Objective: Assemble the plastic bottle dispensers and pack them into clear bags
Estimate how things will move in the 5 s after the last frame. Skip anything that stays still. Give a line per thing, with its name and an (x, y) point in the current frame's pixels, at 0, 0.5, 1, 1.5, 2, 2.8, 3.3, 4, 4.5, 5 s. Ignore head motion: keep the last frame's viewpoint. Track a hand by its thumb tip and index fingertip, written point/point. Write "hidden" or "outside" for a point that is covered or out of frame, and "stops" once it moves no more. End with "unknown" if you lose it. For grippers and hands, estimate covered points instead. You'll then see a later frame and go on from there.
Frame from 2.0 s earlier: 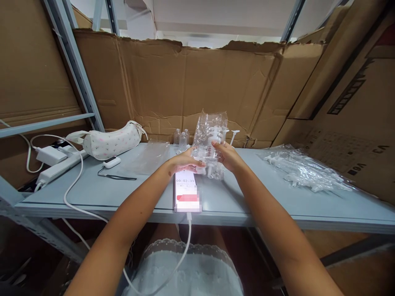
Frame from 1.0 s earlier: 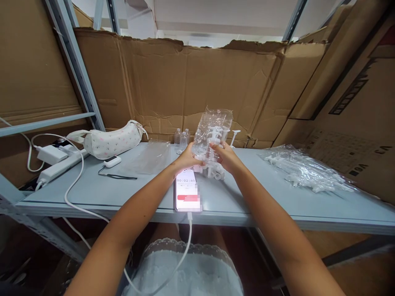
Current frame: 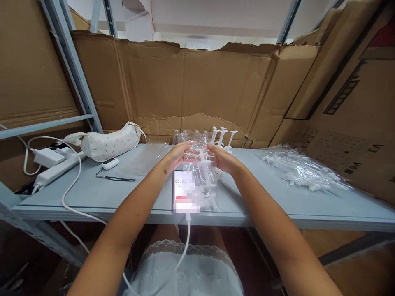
clear bag with assembled dispenser: (202, 174) (205, 179) (205, 179) (205, 181) (204, 178) (205, 178) (205, 177) (193, 161) (197, 149) (248, 129)
left hand: (192, 148)/(197, 143) (190, 147)/(194, 143) (191, 142)/(195, 139) (189, 147)/(196, 150) (191, 152)/(192, 149) (196, 148)/(197, 152) (195, 148)/(198, 153) (182, 141)/(185, 144) (184, 131)/(190, 137) (185, 151)/(184, 148)
right hand: (206, 145)/(202, 151) (207, 147)/(205, 146) (211, 149)/(207, 144) (211, 143)/(206, 149) (206, 155)/(205, 150) (208, 152)/(205, 146) (205, 151)/(207, 148) (204, 148)/(204, 146) (200, 151)/(201, 144) (243, 134)/(256, 130)

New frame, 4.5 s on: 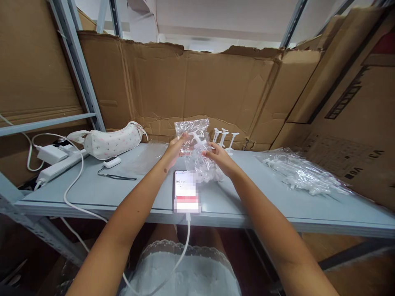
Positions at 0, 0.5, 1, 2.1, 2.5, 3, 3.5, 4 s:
clear bag with assembled dispenser: (199, 150) (250, 132) (266, 155) hidden hidden hidden hidden hidden
clear ribbed plastic bottle: hidden (183, 141) (183, 141) (183, 141) (180, 141) (193, 134) (196, 145) (202, 146)
left hand: (187, 132)/(192, 137) (186, 152)/(186, 148) (178, 159)/(182, 156) (181, 160)/(183, 156) (181, 157)/(182, 155) (187, 140)/(185, 138) (192, 144)/(191, 141) (193, 146)/(191, 144)
right hand: (202, 152)/(202, 145) (245, 136)/(258, 132) (264, 154)/(275, 152) (193, 138)/(197, 130) (180, 145)/(181, 135) (196, 138)/(190, 130) (196, 152)/(191, 138) (199, 149)/(201, 139)

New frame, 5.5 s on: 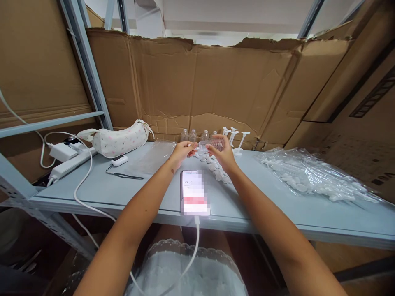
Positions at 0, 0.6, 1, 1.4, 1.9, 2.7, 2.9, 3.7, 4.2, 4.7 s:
left hand: (198, 143)/(196, 147) (198, 142)/(195, 143) (203, 150)/(201, 143) (201, 142)/(198, 149) (200, 142)/(197, 147) (192, 136)/(191, 150) (196, 136)/(192, 146) (204, 147)/(204, 142) (205, 143)/(202, 144) (206, 143)/(200, 146)
right hand: (205, 144)/(212, 139) (204, 146)/(212, 139) (215, 136)/(218, 142) (211, 141)/(217, 141) (208, 145)/(215, 140) (199, 155)/(204, 148) (204, 149)/(210, 141) (219, 133)/(218, 143) (218, 137)/(222, 143) (219, 135)/(222, 143)

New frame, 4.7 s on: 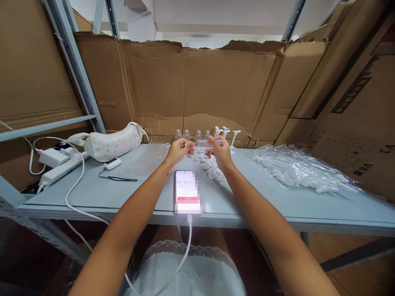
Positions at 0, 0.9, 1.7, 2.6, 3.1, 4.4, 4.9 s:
clear ribbed plastic bottle: (206, 143) (205, 145) (202, 149) (206, 146) (202, 149) (199, 147) (199, 145)
left hand: (197, 143)/(192, 146) (197, 143)/(192, 147) (191, 142)/(187, 151) (192, 137)/(187, 148) (191, 139)/(187, 151) (187, 141)/(184, 149) (181, 137)/(183, 147)
right hand: (209, 135)/(213, 142) (208, 136)/(212, 142) (197, 152)/(204, 145) (202, 145)/(209, 142) (196, 152)/(204, 146) (202, 138)/(208, 143) (195, 145)/(204, 143)

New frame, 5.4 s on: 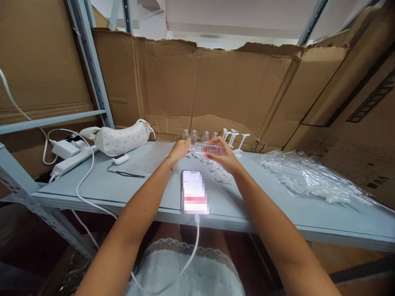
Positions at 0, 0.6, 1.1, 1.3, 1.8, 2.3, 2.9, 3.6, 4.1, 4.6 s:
clear ribbed plastic bottle: (206, 149) (207, 147) (214, 143) (215, 143) (217, 145) (215, 145) (214, 145) (209, 144) (203, 152) (200, 148)
small white nozzle cap: hidden hidden (194, 140) (196, 141) (198, 144) (197, 142) (196, 143) (192, 140) (184, 139) (183, 139)
right hand: (204, 156)/(210, 146) (204, 153)/(210, 144) (211, 145)/(216, 140) (214, 142)/(218, 141) (215, 143)/(219, 142) (215, 141)/(219, 142) (214, 142)/(217, 143) (205, 148)/(210, 144) (207, 142)/(200, 150) (199, 149)/(196, 144)

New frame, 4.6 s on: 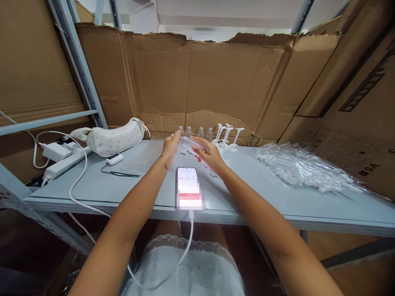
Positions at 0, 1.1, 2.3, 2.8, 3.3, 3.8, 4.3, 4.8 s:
small white nozzle cap: (175, 136) (175, 136) (175, 136) (176, 137) (177, 139) (182, 133) (185, 138) (181, 138)
left hand: (180, 131)/(177, 142) (178, 130)/(176, 141) (180, 132)/(177, 142) (182, 131)/(178, 141) (183, 135)/(179, 143) (190, 128)/(183, 145) (198, 136)/(196, 142) (193, 136)/(192, 141)
right hand: (190, 146)/(189, 141) (197, 139)/(189, 146) (187, 157)/(191, 143) (194, 141)/(189, 155) (189, 146)/(195, 156) (198, 136)/(195, 151) (219, 133)/(218, 146) (235, 147)/(233, 139)

